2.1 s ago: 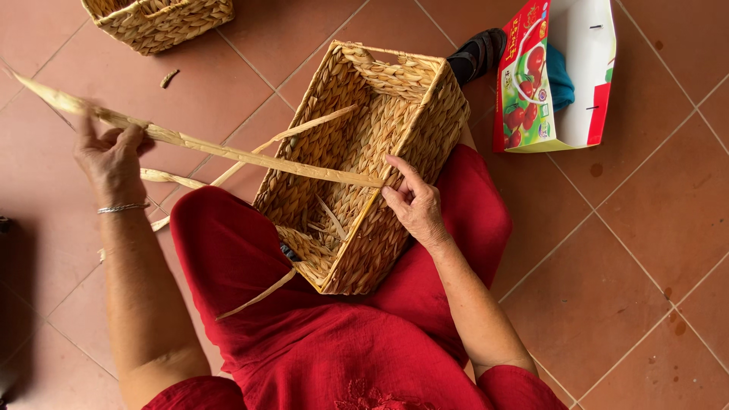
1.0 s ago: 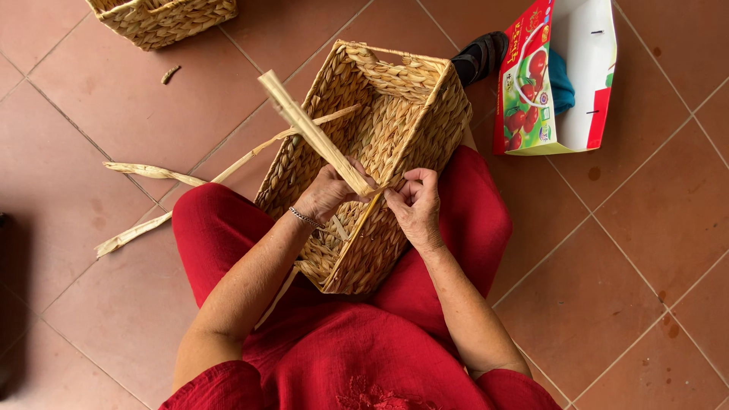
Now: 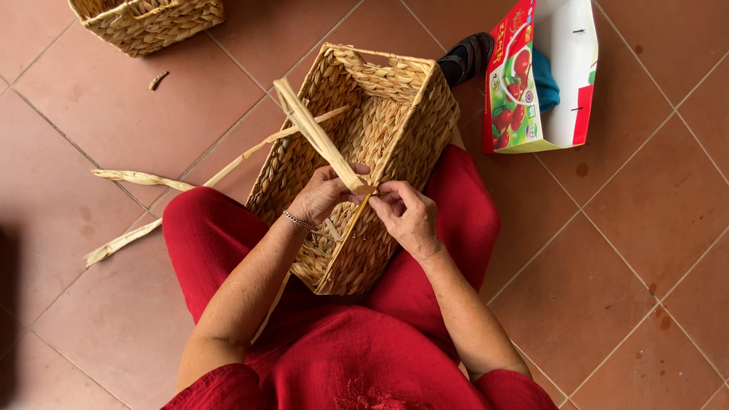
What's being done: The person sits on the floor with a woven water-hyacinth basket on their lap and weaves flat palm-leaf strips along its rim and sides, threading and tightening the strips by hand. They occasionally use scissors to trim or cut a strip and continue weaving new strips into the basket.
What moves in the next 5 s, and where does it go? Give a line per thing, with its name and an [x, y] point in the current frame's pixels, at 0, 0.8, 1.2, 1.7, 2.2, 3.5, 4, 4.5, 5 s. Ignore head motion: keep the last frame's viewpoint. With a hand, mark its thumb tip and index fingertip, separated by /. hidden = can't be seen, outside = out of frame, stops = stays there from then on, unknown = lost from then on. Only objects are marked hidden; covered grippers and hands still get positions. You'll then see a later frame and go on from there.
flat dried weaving strip: [296, 108] [387, 203] [460, 273] [425, 244] [392, 256] [191, 163] [190, 167] [269, 149] [268, 123]
left hand: [359, 180]/[365, 172] [372, 198]/[375, 183] [370, 196]/[374, 187] [366, 201]/[357, 192] [367, 209]/[367, 177] [124, 144]/[85, 133] [55, 145]/[44, 139] [339, 195]/[339, 185] [345, 198]/[340, 184]
right hand: [377, 200]/[384, 192] [508, 308]/[513, 311] [549, 354]/[559, 348] [393, 227]/[405, 235] [383, 264]/[389, 263] [376, 200]/[390, 187] [375, 201]/[388, 200] stops

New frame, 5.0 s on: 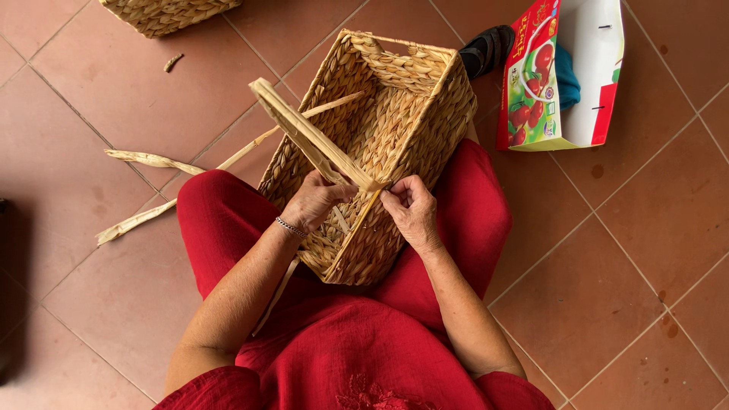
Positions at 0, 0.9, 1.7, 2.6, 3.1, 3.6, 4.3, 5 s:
rectangular woven water-hyacinth basket: [367, 156] [367, 155] [367, 155] [368, 157] [368, 157] [367, 152] [381, 118] [382, 124]
flat dried weaving strip: [279, 108] [321, 86] [352, 178] [458, 260] [397, 232] [394, 226] [374, 236] [201, 122]
left hand: [355, 189]/[349, 175] [374, 192]/[366, 166] [375, 196]/[376, 181] [374, 197]/[372, 190] [374, 201]/[366, 201] [376, 183]/[369, 185] [384, 165]/[382, 160] [194, 111]/[200, 110]
right hand: [383, 193]/[395, 193] [383, 195]/[388, 186] [429, 223]/[429, 224] [544, 297]/[560, 278] [393, 235]/[409, 250] [392, 232]/[403, 247] [381, 224]/[388, 227] [396, 161]/[394, 138]

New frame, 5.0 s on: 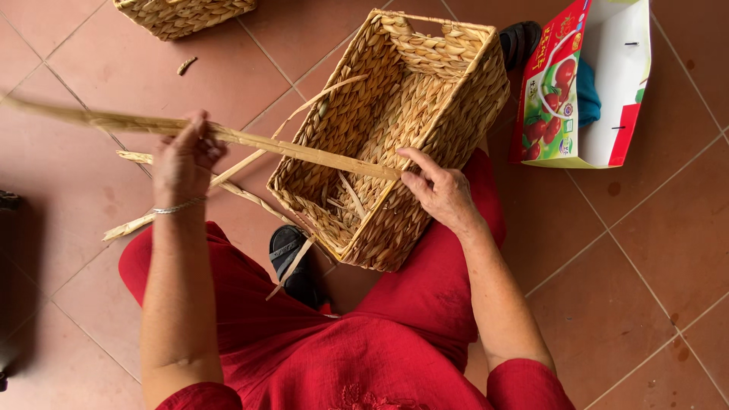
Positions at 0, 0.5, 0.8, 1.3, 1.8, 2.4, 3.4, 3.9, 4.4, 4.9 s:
flat dried weaving strip: [205, 130] [237, 150] [225, 130] [292, 107] [319, 105] [326, 101] [464, 259] [415, 223] [415, 245] [374, 219]
left hand: [198, 119]/[204, 118] [171, 135]/[117, 94] [150, 127]/[153, 127] [375, 183]/[369, 164] [387, 186]/[379, 161] [381, 172]/[383, 171] [383, 188]/[386, 179] [386, 202]/[376, 193] [387, 208]/[385, 183] [346, 163]/[360, 170]
right hand: [402, 177]/[401, 154] [400, 189]/[413, 146] [400, 189]/[415, 145] [402, 190]/[428, 149] [398, 190]/[403, 186] [403, 191]/[408, 193] [539, 327]/[548, 321] [409, 226]/[425, 236] [408, 253]/[419, 264] [399, 180]/[395, 164]

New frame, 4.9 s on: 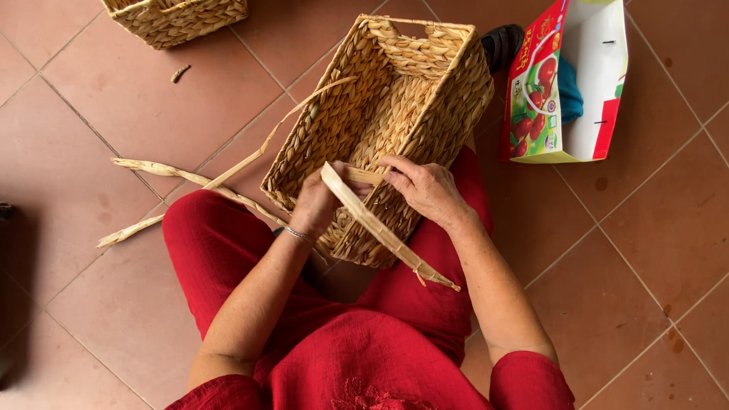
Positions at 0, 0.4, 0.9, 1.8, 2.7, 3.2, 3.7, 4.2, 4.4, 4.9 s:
flat dried weaving strip: [364, 216] [223, 145] [230, 116] [411, 207] [432, 215] [428, 212] [431, 215] [432, 220] [433, 219] [429, 232]
black metal scissors: hidden hidden hidden [451, 305] [491, 272] [448, 255] [445, 258] stops
left hand: [336, 162]/[350, 169] [220, 132]/[223, 134] [215, 104]/[205, 71] [403, 231]/[405, 226] [431, 215]/[429, 216] [427, 218]/[428, 217] [428, 213]/[432, 213] [428, 219]/[427, 225] stops
right hand: [388, 177]/[384, 161] [386, 178]/[385, 163] [392, 176]/[394, 141] [469, 292]/[473, 292] [478, 276]/[497, 249] [426, 271]/[459, 231] [425, 266]/[457, 231] [423, 269]/[447, 233] [422, 271]/[450, 234] [421, 272]/[457, 230]

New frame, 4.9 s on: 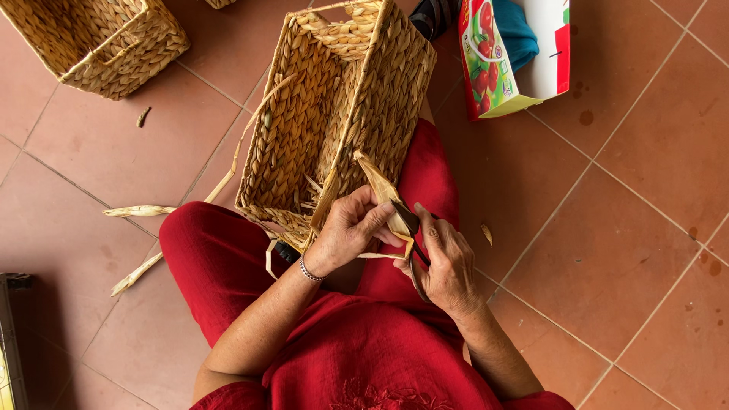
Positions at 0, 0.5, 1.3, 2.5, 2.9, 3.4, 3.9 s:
flat dried weaving strip: [394, 214] [390, 214] [395, 220] [109, 163] [133, 149] [260, 161] [250, 191]
black metal scissors: [415, 243] [412, 247] [421, 248] [443, 248] stops
left hand: [386, 204]/[393, 205] [385, 203]/[391, 204] [393, 218]/[399, 218] outside [2, 160]/outside [295, 158]/[301, 158] [334, 167]/[330, 161]
right hand: [391, 259]/[421, 205] [393, 261]/[415, 209] [407, 261]/[415, 212] [473, 193]/[480, 185] [350, 172]/[358, 166] [355, 173]/[366, 169] [353, 173]/[362, 171]

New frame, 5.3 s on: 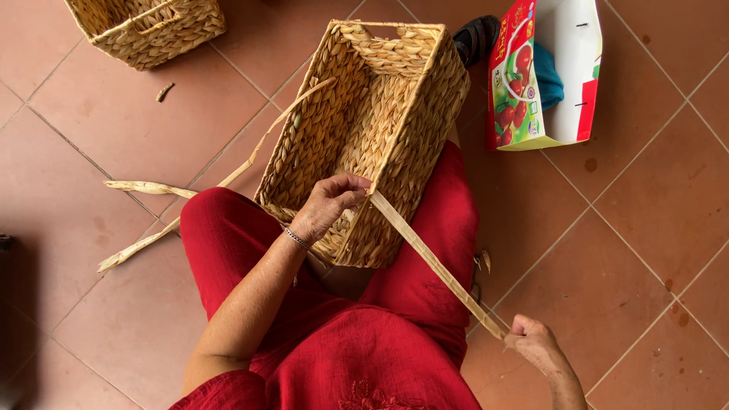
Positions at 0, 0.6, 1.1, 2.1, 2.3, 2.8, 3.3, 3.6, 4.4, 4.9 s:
rectangular woven water-hyacinth basket: [362, 142] [360, 142] [363, 124] [368, 114] stops
flat dried weaving strip: [439, 265] [381, 212] [388, 200] [325, 190] [243, 173] [251, 165] [241, 160] [271, 151] [282, 128] [293, 130]
left hand: [361, 194]/[368, 186] [363, 204]/[357, 197] [365, 181]/[360, 175] [336, 150]/[345, 156] [276, 148]/[279, 151] [201, 142]/[179, 129] [210, 147]/[242, 155] [339, 178]/[329, 167] [352, 176]/[350, 165] [358, 169]/[361, 167]
right hand: [508, 336]/[515, 336] [378, 215]/[391, 225] [391, 208]/[403, 221] [362, 157]/[368, 148] [362, 156]/[369, 151] [370, 178]/[361, 134] [373, 176]/[361, 134] [372, 177]/[363, 132] [372, 183]/[372, 174] [386, 188]/[390, 187]

